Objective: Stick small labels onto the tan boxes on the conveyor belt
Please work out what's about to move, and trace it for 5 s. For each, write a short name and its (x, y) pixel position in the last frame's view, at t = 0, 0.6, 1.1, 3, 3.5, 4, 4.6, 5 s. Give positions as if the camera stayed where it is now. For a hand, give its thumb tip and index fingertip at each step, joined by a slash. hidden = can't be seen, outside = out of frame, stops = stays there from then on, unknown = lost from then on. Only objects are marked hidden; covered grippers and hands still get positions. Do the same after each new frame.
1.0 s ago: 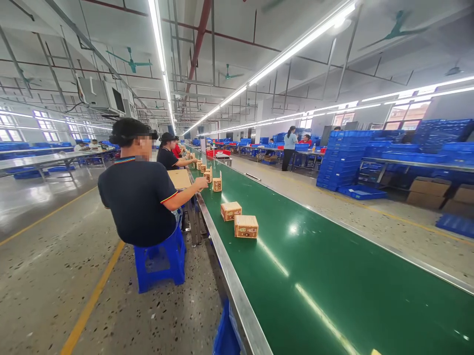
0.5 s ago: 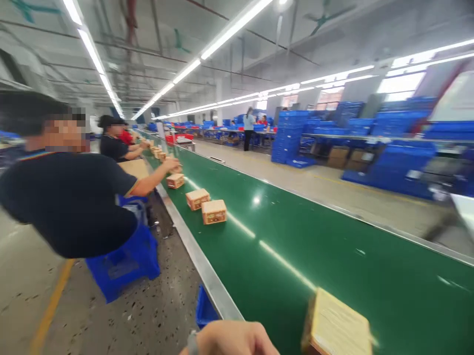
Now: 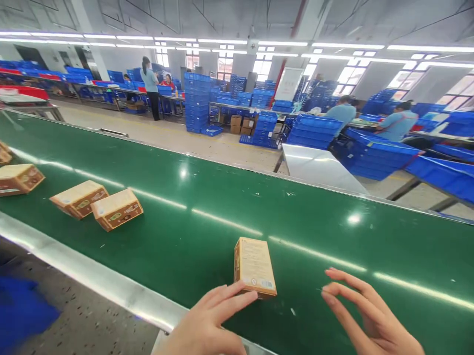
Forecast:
tan and brown box: (254, 264) (262, 271) (265, 272) outside stops
right hand: (321, 290)/(319, 293) (285, 257)/(299, 251) (281, 259)/(301, 263) unknown

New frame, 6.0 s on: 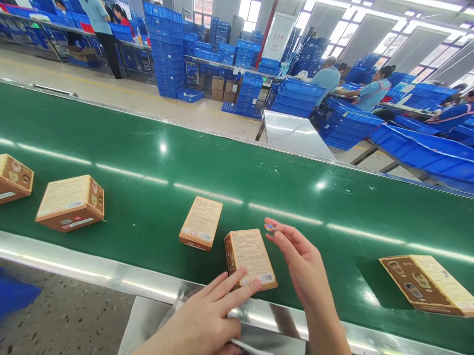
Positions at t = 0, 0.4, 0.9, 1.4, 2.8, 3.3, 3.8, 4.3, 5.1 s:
tan and brown box: (250, 259) (260, 260) (275, 264) outside stops
tan and brown box: (201, 223) (201, 223) (201, 223) (201, 223) (285, 239) (282, 254) (296, 256) (461, 317) (461, 317)
white sheet of small labels: (244, 346) outside outside outside (293, 354) (285, 354) outside (277, 348) (267, 331)
left hand: (232, 341)/(229, 339) outside/(248, 347) outside/(263, 354) (273, 341)/(266, 343) (268, 334)/(266, 338) (267, 339)/(263, 341) (292, 340)/(287, 335) (263, 322)/(258, 322) (256, 315)/(250, 324)
right hand: (271, 233)/(264, 228) (277, 246)/(271, 250) (286, 252)/(286, 259) (324, 268)/(326, 265) (292, 234)/(307, 217) (297, 247)/(290, 250) (307, 245)/(314, 248) (299, 311)/(294, 297) (296, 296)/(291, 305)

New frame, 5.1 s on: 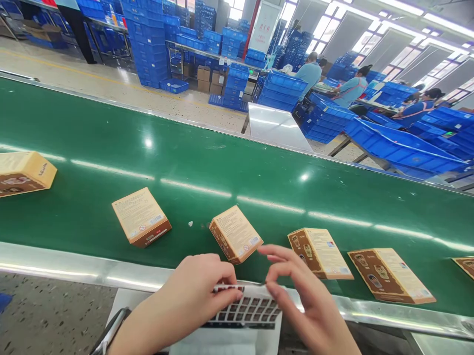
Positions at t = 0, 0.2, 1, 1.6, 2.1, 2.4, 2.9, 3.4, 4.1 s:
tan and brown box: (236, 234) (242, 233) (265, 239) (314, 249) stops
tan and brown box: (141, 217) (141, 217) (141, 217) (141, 217) (141, 217) (235, 235) (245, 238) (311, 248) (311, 248)
white sheet of small labels: (246, 308) (257, 330) (278, 321) (245, 308) (253, 309) (248, 321) (258, 320) (247, 302) (230, 296)
left hand: (237, 295)/(231, 304) (242, 312)/(235, 316) (271, 311)/(265, 314) (237, 287)/(234, 301) (237, 293)/(233, 301) (238, 301)/(236, 303) (254, 303)/(249, 307) (240, 281)/(240, 287) (220, 268)/(220, 285)
right hand: (271, 274)/(266, 282) (270, 231)/(268, 239) (285, 221)/(290, 220) (262, 284)/(251, 275) (261, 246)/(259, 255) (248, 216)/(244, 220) (257, 219)/(263, 218) (256, 280)/(247, 268) (243, 266)/(238, 273)

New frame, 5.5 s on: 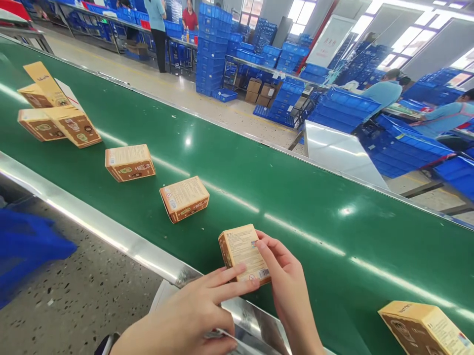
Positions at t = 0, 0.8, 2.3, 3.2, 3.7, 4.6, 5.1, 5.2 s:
tan and brown box: (244, 254) outside stops
tan and brown box: (184, 198) (184, 198) (245, 258) (276, 274) outside stops
tan and brown box: (130, 162) (130, 162) (130, 162) (130, 162) (130, 162) (130, 162) (253, 250) (259, 255)
white sheet of small labels: (237, 345) (265, 349) (239, 339) outside outside (255, 343) (241, 346) (238, 348)
left hand: (231, 338)/(229, 351) (249, 318)/(248, 332) (227, 342)/(230, 348) outside (266, 348)/(264, 352) (241, 295)/(225, 320) (234, 326)/(235, 334) (231, 316)/(234, 330)
right hand: (259, 239)/(254, 248) (294, 295)/(287, 281) (243, 251)/(240, 208) (288, 263)/(285, 274) (323, 285)/(324, 280) (280, 277)/(274, 275) (258, 244)/(256, 206) (267, 241)/(267, 213)

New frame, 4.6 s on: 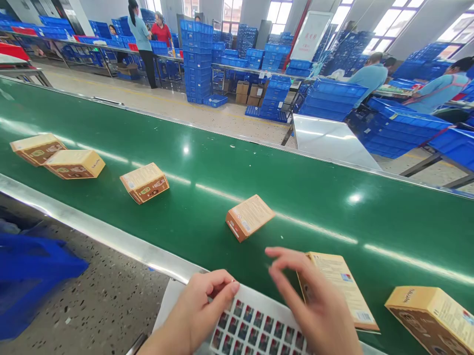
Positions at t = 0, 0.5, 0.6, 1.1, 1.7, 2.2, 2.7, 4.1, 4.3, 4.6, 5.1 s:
tan and brown box: (250, 217) (246, 242) (251, 245) (267, 251) (287, 258) outside stops
tan and brown box: (144, 182) (144, 182) (144, 182) (144, 182) (144, 182) (144, 182) (144, 182) (248, 248) (255, 251) (264, 255) (423, 321)
white sheet of small labels: (256, 327) (246, 334) (243, 336) (258, 350) outside (263, 332) (258, 335) (256, 332) (263, 337) (268, 344) (269, 336)
left hand: (239, 285)/(228, 311) (237, 316)/(239, 324) (234, 308)/(238, 320) (251, 319)/(250, 332) (271, 333)/(268, 342) (262, 296)/(258, 304) (263, 305)/(258, 308) (237, 308)/(242, 325) (246, 312)/(250, 328) (260, 321)/(259, 335) (250, 295)/(238, 316)
right hand: (274, 264)/(270, 263) (253, 237)/(250, 201) (261, 233)/(259, 207) (285, 242)/(280, 246) (309, 244)/(326, 244) (271, 296)/(267, 277) (266, 288)/(257, 291) (266, 238)/(261, 248) (271, 240)/(267, 249) (276, 246)/(277, 251) (298, 280)/(296, 269)

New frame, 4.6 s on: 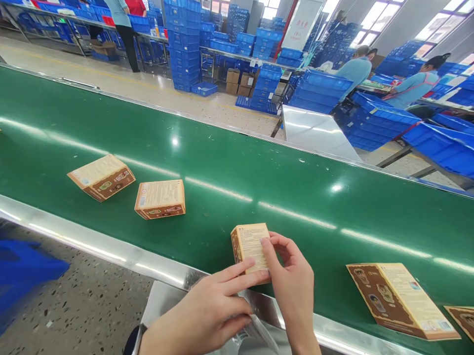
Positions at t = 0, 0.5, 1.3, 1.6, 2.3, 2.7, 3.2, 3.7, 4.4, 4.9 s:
tan and brown box: (252, 251) (402, 310) stops
tan and brown box: (160, 198) (160, 198) (160, 198) (160, 198) (160, 198) (160, 198) (258, 232) (268, 258) (289, 266) (306, 270)
white sheet of small labels: (256, 333) (257, 327) (243, 316) (248, 331) (246, 339) (246, 340) (232, 342) (246, 342) (267, 350) (275, 351)
left hand: (248, 312)/(247, 325) (239, 289)/(227, 310) (235, 294)/(234, 299) (237, 301)/(246, 296) (242, 306)/(245, 321) (241, 299)/(245, 313) (239, 342)/(239, 345) (237, 330)/(241, 338) (268, 343)/(263, 348) (279, 337)/(274, 344)
right hand: (265, 239)/(265, 244) (285, 272)/(283, 260) (273, 309)/(265, 300) (261, 300)/(255, 315) (269, 309)/(259, 311) (273, 306)/(258, 307) (265, 227)/(276, 199) (285, 236)/(279, 233) (309, 252)/(302, 252) (331, 253)/(344, 255)

